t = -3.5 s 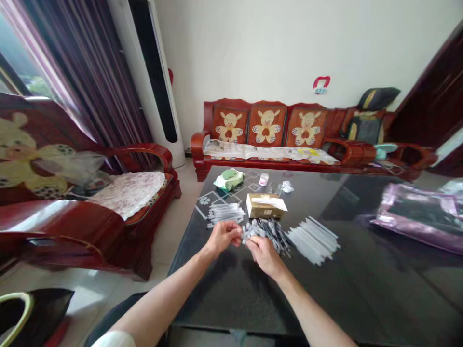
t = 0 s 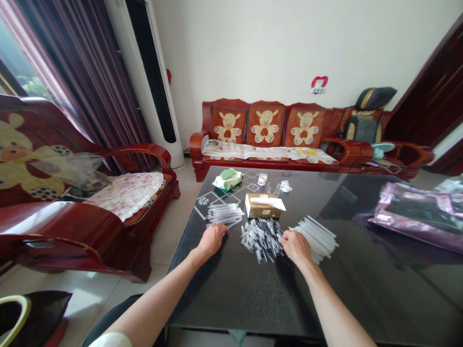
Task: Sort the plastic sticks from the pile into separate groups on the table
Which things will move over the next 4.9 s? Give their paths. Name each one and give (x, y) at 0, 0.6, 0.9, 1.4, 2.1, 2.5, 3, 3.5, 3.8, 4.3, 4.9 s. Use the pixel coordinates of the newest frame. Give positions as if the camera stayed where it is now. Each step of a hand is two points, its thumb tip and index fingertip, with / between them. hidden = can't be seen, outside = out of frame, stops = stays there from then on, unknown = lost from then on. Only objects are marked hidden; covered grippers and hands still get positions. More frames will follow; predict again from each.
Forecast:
left hand: (223, 234)/(231, 233) (225, 237)/(230, 237) (223, 238)/(231, 238) (233, 234)/(235, 223) (235, 225)/(236, 227) stops
right hand: (282, 238)/(282, 243) (276, 239)/(275, 243) (265, 236)/(264, 238) (256, 236)/(254, 238) (246, 240)/(242, 251) stops

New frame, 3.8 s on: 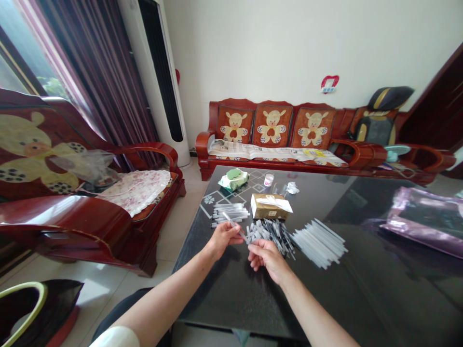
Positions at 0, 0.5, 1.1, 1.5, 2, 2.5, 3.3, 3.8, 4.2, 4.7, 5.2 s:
translucent plastic pen barrel: (236, 227) (236, 228) (236, 228) (236, 229) (235, 228) (235, 228) (235, 229) (236, 230) (236, 229) (211, 213) (237, 228)
thin black pen refill: hidden hidden hidden hidden hidden hidden (280, 236) (271, 235) (248, 244) hidden hidden
left hand: (242, 226)/(241, 229) (242, 227)/(241, 229) (242, 227)/(240, 229) (238, 224)/(237, 227) (233, 220)/(232, 224) (235, 221)/(234, 225) (236, 222)/(235, 226) (238, 223)/(236, 226) (239, 225)/(238, 227) (221, 211)/(219, 214) (245, 232)/(242, 230)
right hand: (249, 244)/(249, 250) (252, 239)/(248, 250) (250, 242)/(249, 250) (249, 245)/(250, 251) (254, 243)/(254, 250) (284, 237)/(281, 237) (280, 243)/(277, 234) (272, 235)/(269, 233) (250, 245)/(247, 253) (287, 240)/(291, 251) (256, 235)/(253, 247)

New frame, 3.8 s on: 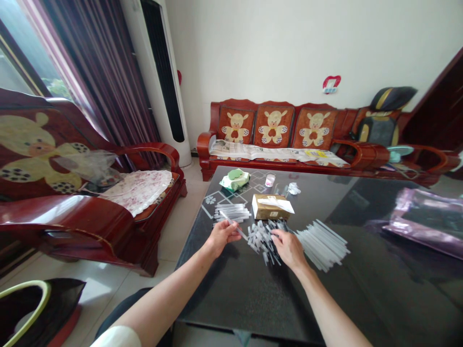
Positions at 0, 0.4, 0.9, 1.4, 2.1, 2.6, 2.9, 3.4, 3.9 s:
translucent plastic pen barrel: (237, 230) (237, 230) (213, 213) (238, 228) (252, 250) (250, 246) (253, 251) (249, 244) (248, 243)
thin black pen refill: (273, 235) (249, 244) hidden hidden hidden hidden hidden hidden hidden
left hand: (239, 224)/(238, 226) (240, 225)/(240, 227) (223, 211)/(220, 214) (247, 233)/(244, 230) (249, 236)/(249, 239) (246, 230)/(243, 240) (248, 237)/(249, 238) (247, 233)/(243, 240) (247, 232)/(239, 245)
right hand: (274, 235)/(270, 233) (251, 245)/(248, 254) (288, 241)/(293, 252) (257, 236)/(254, 247) (252, 246)/(246, 258) (248, 246)/(250, 257) (253, 243)/(248, 256) (250, 244)/(252, 257) (251, 244)/(253, 258)

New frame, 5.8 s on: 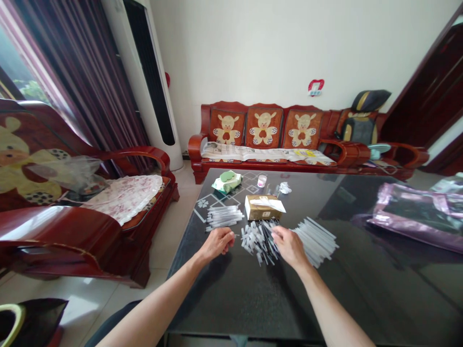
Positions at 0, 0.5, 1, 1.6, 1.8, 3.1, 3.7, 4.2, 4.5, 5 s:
translucent plastic pen barrel: (276, 232) (313, 234) hidden hidden hidden hidden hidden hidden hidden hidden
left hand: (235, 233)/(233, 244) (237, 238)/(235, 243) (246, 250)/(244, 256) (220, 234)/(226, 231) (219, 235)/(224, 235) (242, 238)/(236, 234) (239, 232)/(236, 235) stops
right hand: (276, 233)/(272, 231) (313, 232)/(311, 230) (246, 251)/(240, 254) (262, 236)/(259, 230) (261, 237)/(257, 231) (246, 243)/(241, 254) (246, 245)/(243, 256) (247, 242)/(243, 254) stops

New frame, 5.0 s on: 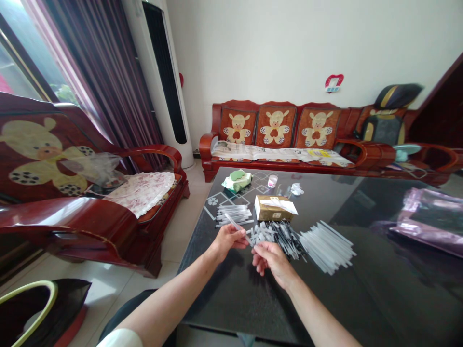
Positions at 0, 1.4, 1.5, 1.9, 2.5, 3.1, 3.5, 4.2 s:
translucent plastic pen barrel: (238, 228) (239, 231) (240, 232) (226, 219) (245, 234) (258, 253) (252, 245) (252, 245)
thin black pen refill: hidden (274, 240) (273, 242) (269, 252) (258, 246) hidden hidden hidden
left hand: (248, 230)/(244, 232) (248, 233)/(245, 234) (250, 234)/(247, 235) (237, 221)/(235, 222) (255, 241)/(251, 238) (249, 232)/(250, 233) (249, 230)/(246, 237) (250, 233)/(248, 240)
right hand: (255, 245)/(254, 252) (275, 239)/(274, 244) unknown

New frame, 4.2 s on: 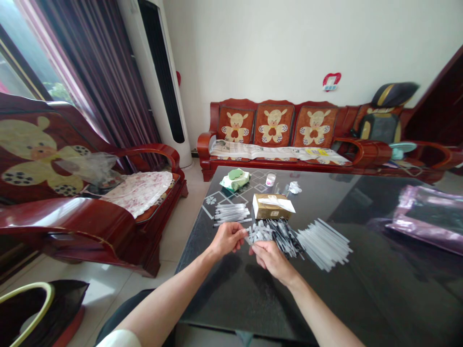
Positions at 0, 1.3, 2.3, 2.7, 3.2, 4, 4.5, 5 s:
translucent plastic pen barrel: (250, 243) (325, 237) hidden hidden hidden hidden hidden hidden
left hand: (248, 231)/(246, 238) (247, 231)/(245, 237) (238, 233)/(239, 234) (231, 241)/(232, 238) (232, 240)/(235, 238) (242, 229)/(240, 228) (236, 222)/(237, 228) (236, 221)/(236, 228)
right hand: (253, 245)/(253, 258) (326, 237)/(323, 237) (270, 242)/(270, 252) (273, 237)/(273, 234) (268, 236)/(265, 230) (251, 243)/(247, 255) (255, 240)/(253, 253) (253, 242)/(252, 250)

